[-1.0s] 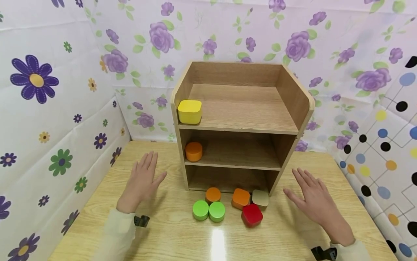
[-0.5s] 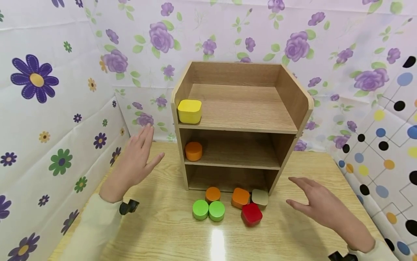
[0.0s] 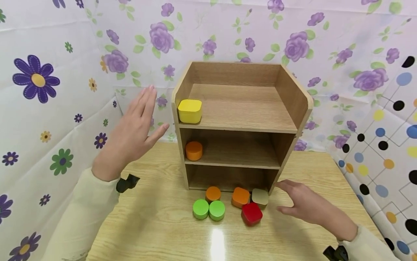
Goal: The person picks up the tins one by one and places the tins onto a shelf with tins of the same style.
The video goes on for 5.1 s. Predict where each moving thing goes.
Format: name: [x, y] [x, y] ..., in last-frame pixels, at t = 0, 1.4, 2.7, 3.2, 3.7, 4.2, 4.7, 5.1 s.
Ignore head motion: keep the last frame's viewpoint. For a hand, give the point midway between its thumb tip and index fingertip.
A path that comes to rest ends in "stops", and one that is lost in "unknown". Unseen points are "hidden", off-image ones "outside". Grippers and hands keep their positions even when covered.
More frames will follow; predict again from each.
gold square tin: [260, 198] [259, 198] [267, 199] [266, 195] [255, 182] [240, 155] [230, 127] [221, 115]
left hand: [161, 109] [181, 109] unknown
right hand: [270, 194] [256, 196] [263, 197] [262, 193] [252, 179] [239, 154] [229, 127] [220, 114]

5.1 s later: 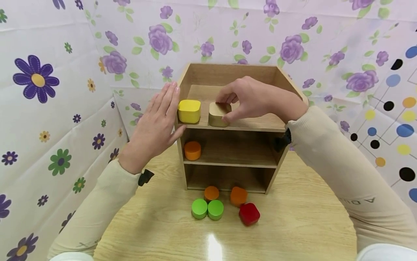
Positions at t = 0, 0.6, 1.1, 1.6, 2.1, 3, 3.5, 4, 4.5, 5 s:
right hand: [218, 114] [215, 112] [218, 110] [232, 109] [243, 135] [251, 188] [248, 207] [246, 211] [246, 213] [247, 215]

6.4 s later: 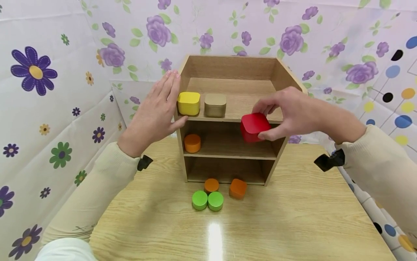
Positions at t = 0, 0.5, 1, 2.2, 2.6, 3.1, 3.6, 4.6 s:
red square tin: [255, 128] [249, 103] [244, 104] stops
right hand: [254, 126] [248, 103] [242, 102] [239, 112] [233, 141] [232, 167] [232, 180] [233, 188]

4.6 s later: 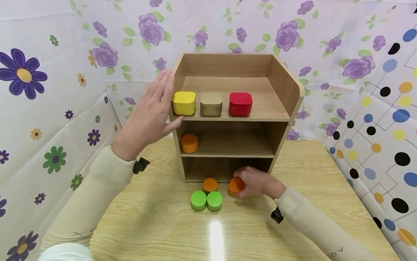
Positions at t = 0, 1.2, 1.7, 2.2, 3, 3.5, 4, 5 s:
orange square tin: [237, 187] [244, 195] [256, 186] [272, 145] [276, 105] [272, 105] stops
right hand: [232, 187] [241, 192] [251, 184] [267, 145] [270, 104] [266, 103] [266, 103] [237, 147]

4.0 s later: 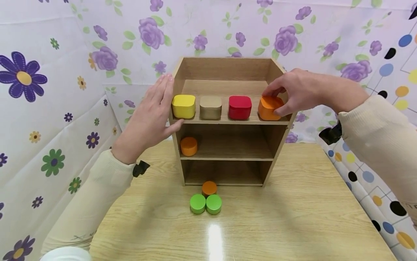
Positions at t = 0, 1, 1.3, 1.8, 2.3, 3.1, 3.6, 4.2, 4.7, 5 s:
green round tin: [214, 204] [214, 204] [214, 204] [214, 204] [214, 204] [213, 205] [213, 209] [216, 204] [217, 184] [215, 172]
right hand: [265, 106] [237, 150] [228, 171] [222, 193] [216, 200] [211, 202] [212, 208] [215, 203] [216, 183] [214, 172]

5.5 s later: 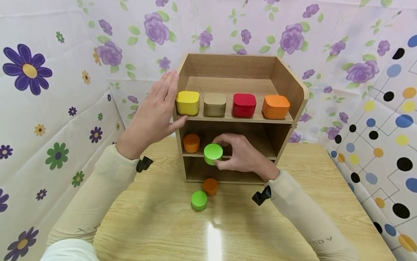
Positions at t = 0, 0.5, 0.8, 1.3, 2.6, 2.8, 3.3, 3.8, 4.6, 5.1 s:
green round tin: [213, 154] [212, 144] stops
orange round tin: [210, 187] [210, 187] [210, 187] [210, 187] [210, 187] [210, 187] [210, 187] [210, 187] [219, 192] [230, 184]
right hand: [212, 154] [210, 144] [210, 144] [213, 144] [214, 179] [213, 182] [209, 183] [208, 185] [216, 191] [227, 181]

